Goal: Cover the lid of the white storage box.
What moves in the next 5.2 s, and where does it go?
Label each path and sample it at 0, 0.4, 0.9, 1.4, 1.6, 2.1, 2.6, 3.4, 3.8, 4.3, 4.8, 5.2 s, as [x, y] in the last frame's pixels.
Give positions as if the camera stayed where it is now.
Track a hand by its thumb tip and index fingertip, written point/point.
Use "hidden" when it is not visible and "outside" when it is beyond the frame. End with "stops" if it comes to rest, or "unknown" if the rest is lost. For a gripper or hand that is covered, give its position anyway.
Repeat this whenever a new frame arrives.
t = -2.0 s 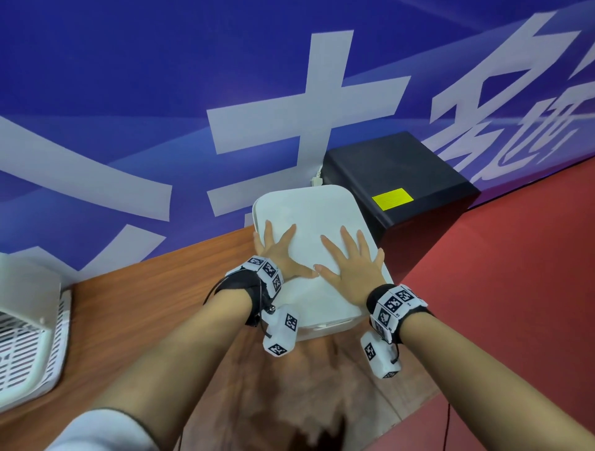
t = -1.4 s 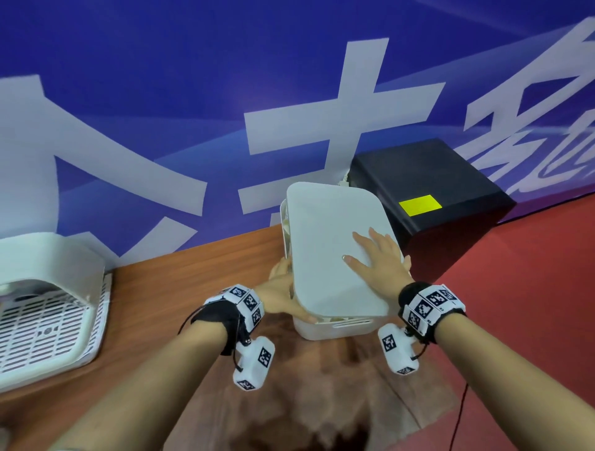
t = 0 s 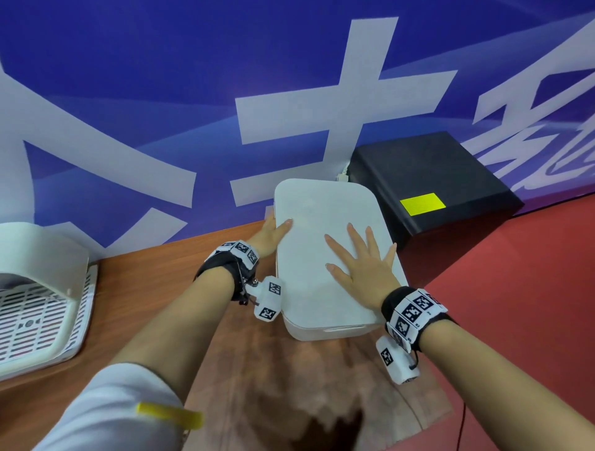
white storage box lid: [335, 251] [332, 252] [333, 254] [327, 252] [327, 252] [330, 255] [330, 257] [329, 259] [327, 260] [332, 263] stops
left hand: [294, 219]/[290, 208] [291, 228]/[268, 196] [298, 236]/[271, 204] [295, 230]/[274, 212] [289, 227]/[280, 235] [293, 233]/[291, 229] [305, 241]/[290, 242] [322, 270]/[301, 223] [319, 254]/[299, 218] [311, 240]/[285, 197] [311, 238]/[285, 195] [326, 276]/[310, 224]
right hand: [331, 264]/[329, 234] [328, 264]/[325, 239] [327, 264]/[325, 239] [360, 244]/[374, 229] [360, 244]/[374, 229] [365, 246]/[376, 230] [367, 251]/[378, 232] [365, 249]/[379, 229] [363, 247]/[375, 232] [328, 216]/[349, 197] [319, 213]/[340, 187] [323, 243]/[332, 210]

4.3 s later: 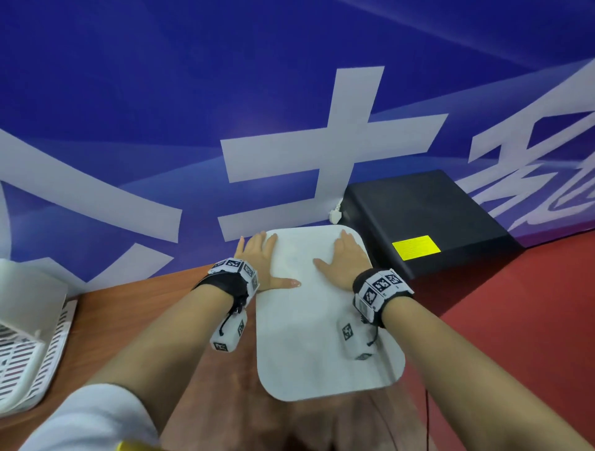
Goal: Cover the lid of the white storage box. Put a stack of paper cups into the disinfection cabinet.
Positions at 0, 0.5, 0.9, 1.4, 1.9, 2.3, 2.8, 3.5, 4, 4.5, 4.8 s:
white storage box lid: [321, 307] [320, 308] [321, 309] [318, 290] [314, 275] [313, 254] stops
left hand: [297, 283]/[273, 235] [297, 282]/[273, 233] [311, 326]/[296, 266] [313, 310]/[291, 251] [300, 272]/[285, 239] [235, 265]/[249, 249] [87, 305]/[101, 278] outside outside outside outside
right hand: [316, 258]/[339, 236] [307, 254]/[331, 225] [309, 288]/[321, 251] [305, 270]/[314, 237] [302, 259]/[306, 230] [277, 261]/[272, 248] [127, 284]/[123, 275] outside outside outside outside

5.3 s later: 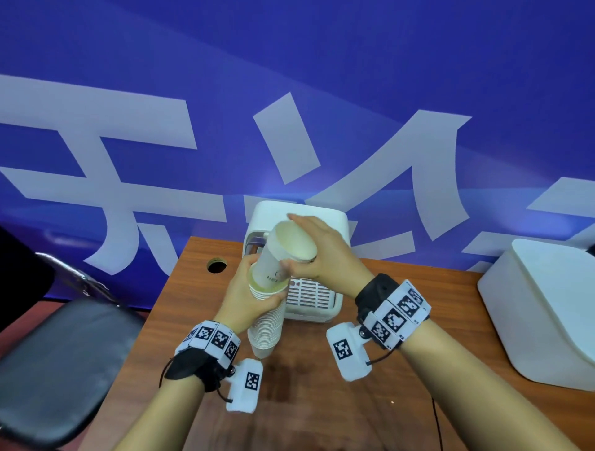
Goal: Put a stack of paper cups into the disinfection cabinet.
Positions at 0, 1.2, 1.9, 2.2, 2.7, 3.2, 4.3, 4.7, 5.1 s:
tall stack of paper cups: [266, 314] [262, 285] [268, 284] [268, 287] stops
small stack of paper cups: [284, 253] [312, 258] [319, 257] [318, 252] hidden hidden hidden hidden hidden
left hand: [288, 294]/[268, 260] [277, 273]/[267, 244] [282, 274]/[272, 243] [283, 278]/[274, 246] [286, 285]/[277, 250] [286, 291]/[281, 256] [279, 285]/[272, 254] [277, 283]/[270, 253] [282, 287]/[273, 252]
right hand: [279, 264]/[287, 218] [300, 263]/[315, 261] [316, 255]/[321, 255] [314, 253]/[321, 257] [269, 236]/[267, 240] [262, 270]/[270, 232] [287, 259]/[295, 264] [281, 264]/[287, 261] [286, 263]/[294, 268]

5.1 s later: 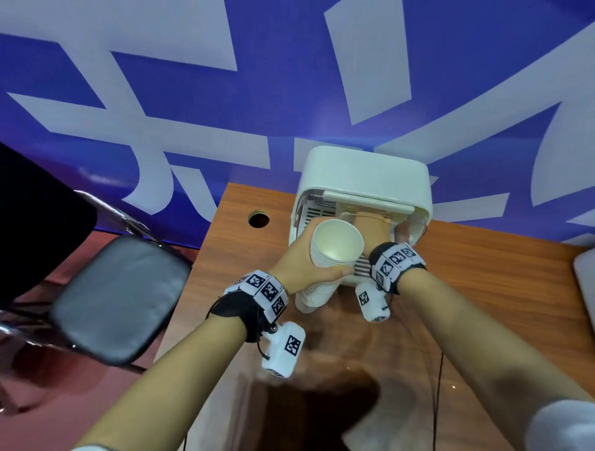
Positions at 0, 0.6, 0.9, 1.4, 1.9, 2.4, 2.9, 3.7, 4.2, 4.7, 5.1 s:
tall stack of paper cups: [328, 264] [325, 278] [325, 282] [317, 281] [311, 276] [304, 268] [300, 266] [322, 283] [322, 284] [316, 281] [318, 278]
small stack of paper cups: hidden hidden hidden [386, 226] [345, 243] [312, 210] [316, 211] stops
small stack of paper cups: hidden hidden hidden hidden hidden hidden hidden hidden hidden [379, 270] [383, 252]
left hand: [350, 270]/[337, 223] [354, 286]/[344, 231] [350, 295]/[342, 242] [331, 287]/[324, 242] [327, 283]/[320, 237] [313, 271]/[306, 228] [309, 272]/[298, 228] [343, 298]/[330, 245] [338, 303]/[332, 256] [330, 287]/[323, 247] [334, 284]/[326, 244]
right hand: [342, 226]/[351, 233] [322, 273]/[326, 217] [325, 280]/[322, 229] [382, 230]/[400, 181] [333, 257]/[341, 223] [307, 214]/[315, 218] [310, 212]/[320, 211] [313, 287]/[324, 233] [321, 289]/[322, 244] [370, 250]/[391, 214] [369, 245]/[390, 223]

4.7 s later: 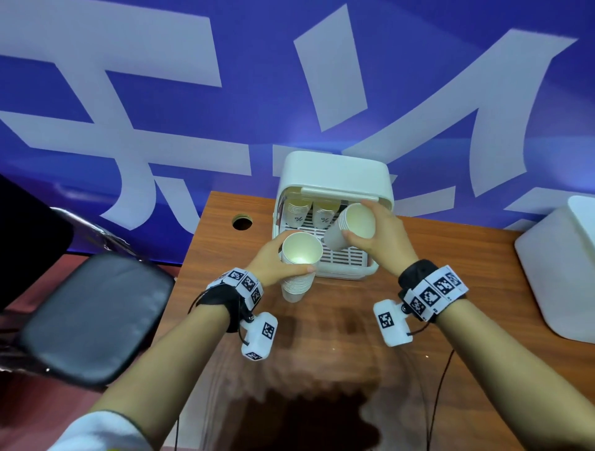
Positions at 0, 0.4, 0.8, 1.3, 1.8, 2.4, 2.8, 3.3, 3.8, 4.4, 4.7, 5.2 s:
tall stack of paper cups: [299, 265] [302, 262] [304, 262] [310, 263] [308, 267] [304, 269] [301, 268] [301, 266] [309, 265] [309, 274] [302, 275] [270, 266]
small stack of paper cups: hidden hidden hidden hidden hidden [335, 223] [331, 233] [322, 227] stops
small stack of paper cups: hidden hidden hidden hidden hidden hidden hidden hidden hidden hidden [323, 243] [307, 231]
left hand: [312, 268]/[304, 235] [316, 265]/[306, 233] [317, 267]/[308, 234] [328, 272]/[314, 235] [324, 278]/[318, 241] [320, 277]/[309, 242] [312, 276]/[305, 242] [312, 279]/[304, 244] [325, 282]/[313, 247] [324, 284]/[318, 253] [317, 282]/[309, 251] [283, 272]/[271, 243]
right hand: [344, 232]/[360, 202] [344, 235]/[361, 216] [346, 233]/[369, 216] [335, 228]/[336, 226] [306, 276]/[317, 244] [336, 234]/[341, 193] [324, 249]/[332, 216] [313, 237]/[329, 216] [309, 251]/[314, 233] [307, 281]/[304, 248] [326, 252]/[323, 211] [300, 246]/[308, 214]

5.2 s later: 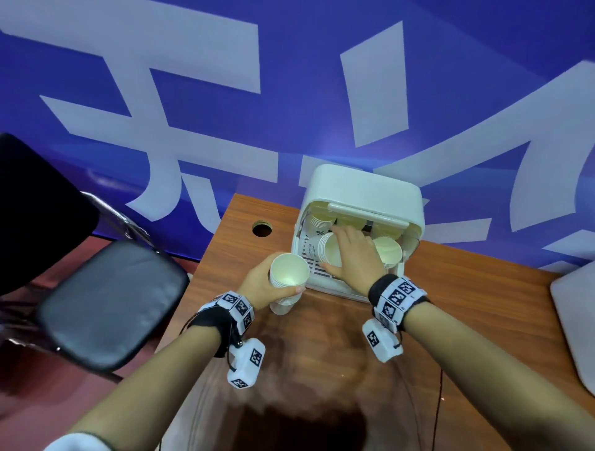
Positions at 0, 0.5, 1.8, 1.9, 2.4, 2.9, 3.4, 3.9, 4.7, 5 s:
tall stack of paper cups: [287, 281] [284, 278] [315, 301] [318, 296] [325, 297] [322, 297] [325, 299] [324, 303] [323, 308] [321, 309]
small stack of paper cups: [329, 249] [316, 239] stops
small stack of paper cups: hidden hidden [336, 287] [354, 270] [378, 271] [380, 273] [388, 277] [388, 277] hidden hidden
small stack of paper cups: hidden hidden hidden hidden hidden hidden hidden hidden [350, 276] [360, 267]
left hand: [300, 289]/[291, 257] [298, 287]/[287, 257] [335, 316]/[328, 278] [333, 311]/[324, 274] [339, 306]/[331, 274] [337, 308]/[329, 276] [338, 323]/[332, 281] [334, 327]/[333, 294] [332, 327]/[329, 288] [327, 330]/[325, 293]
right hand: [320, 264]/[332, 230] [306, 249]/[322, 222] [335, 302]/[338, 263] [354, 279]/[365, 245] [367, 280]/[385, 255] [367, 280]/[390, 263] [317, 295]/[332, 272] [320, 322]/[335, 289] [355, 271]/[361, 255] [355, 282]/[365, 247]

